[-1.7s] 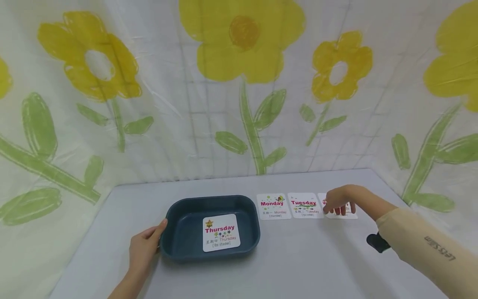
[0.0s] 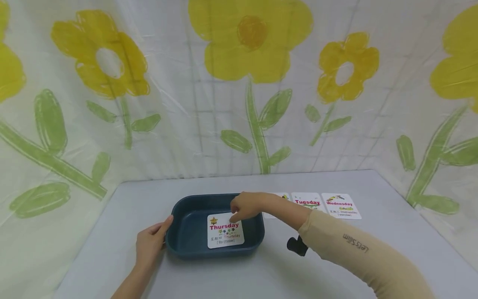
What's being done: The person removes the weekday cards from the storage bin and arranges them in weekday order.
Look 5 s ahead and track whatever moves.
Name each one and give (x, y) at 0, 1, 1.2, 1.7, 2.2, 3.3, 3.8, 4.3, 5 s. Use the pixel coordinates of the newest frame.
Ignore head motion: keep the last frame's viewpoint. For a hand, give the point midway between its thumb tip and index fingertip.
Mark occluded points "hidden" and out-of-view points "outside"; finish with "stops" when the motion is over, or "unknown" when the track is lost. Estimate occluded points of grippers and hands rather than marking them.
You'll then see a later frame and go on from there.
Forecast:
white Thursday flashcard: (225, 230) (223, 230) (224, 230) (223, 232) (223, 232) (227, 225) (240, 222) (265, 221) (287, 230)
right hand: (229, 219) (220, 230) (219, 230) (218, 233) (216, 233) (221, 228) (235, 225) (261, 225) (282, 232)

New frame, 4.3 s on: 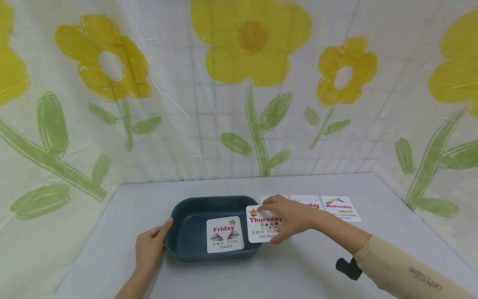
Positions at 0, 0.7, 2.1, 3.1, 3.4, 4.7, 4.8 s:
white Thursday flashcard: (265, 223) (289, 231) (287, 236) (282, 246) stops
right hand: (261, 227) (282, 234) (281, 245) (298, 245) (294, 244) (235, 227) (232, 226)

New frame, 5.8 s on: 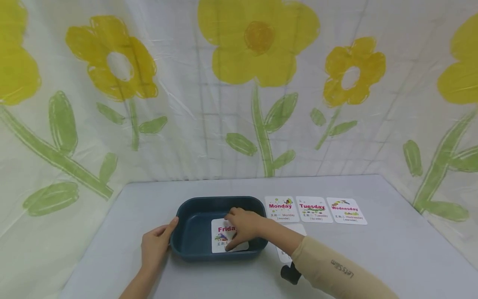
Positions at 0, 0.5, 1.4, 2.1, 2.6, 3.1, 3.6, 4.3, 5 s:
white Friday flashcard: (229, 235) (229, 235) (224, 228) (233, 225) (243, 225) (256, 225) (282, 224) (323, 229) (328, 237)
right hand: (222, 235) (224, 236) (218, 230) (227, 228) (238, 230) (252, 230) (278, 229) (320, 235) (322, 242)

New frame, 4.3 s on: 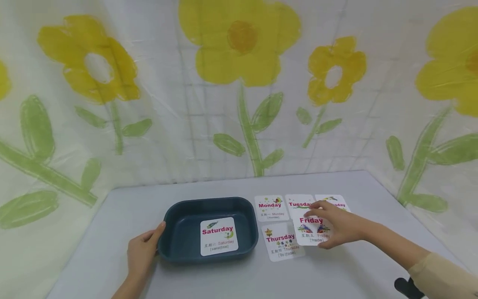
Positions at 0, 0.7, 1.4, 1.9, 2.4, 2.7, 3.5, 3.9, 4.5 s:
white Friday flashcard: (311, 227) (316, 234) (314, 236) stops
right hand: (309, 233) (311, 239) (311, 243) (309, 239) (312, 229) (314, 233) (284, 235) (272, 234) (262, 234)

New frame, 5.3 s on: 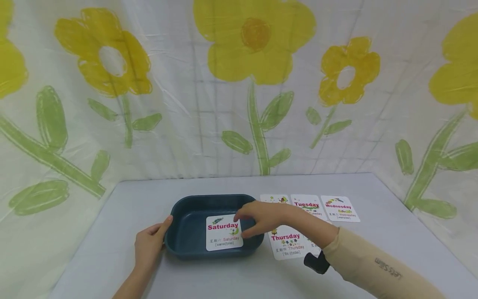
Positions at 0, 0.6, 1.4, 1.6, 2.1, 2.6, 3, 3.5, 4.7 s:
right hand: (234, 231) (218, 238) (217, 235) (217, 237) (216, 239) (214, 238) (212, 237) (213, 237) (213, 232)

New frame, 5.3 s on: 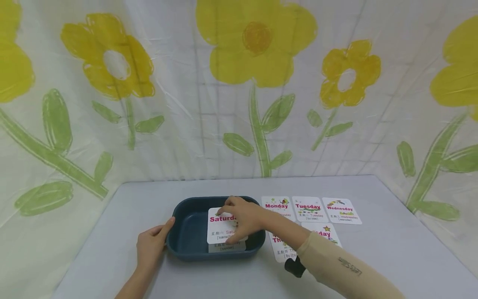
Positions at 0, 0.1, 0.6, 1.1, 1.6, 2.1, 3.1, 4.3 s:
white Saturday flashcard: (226, 225) (229, 224) (252, 221) (297, 225) (335, 229) (354, 234) (356, 237) (363, 235)
right hand: (218, 229) (221, 228) (245, 224) (287, 227) (328, 234) (345, 239) (348, 244) (337, 239)

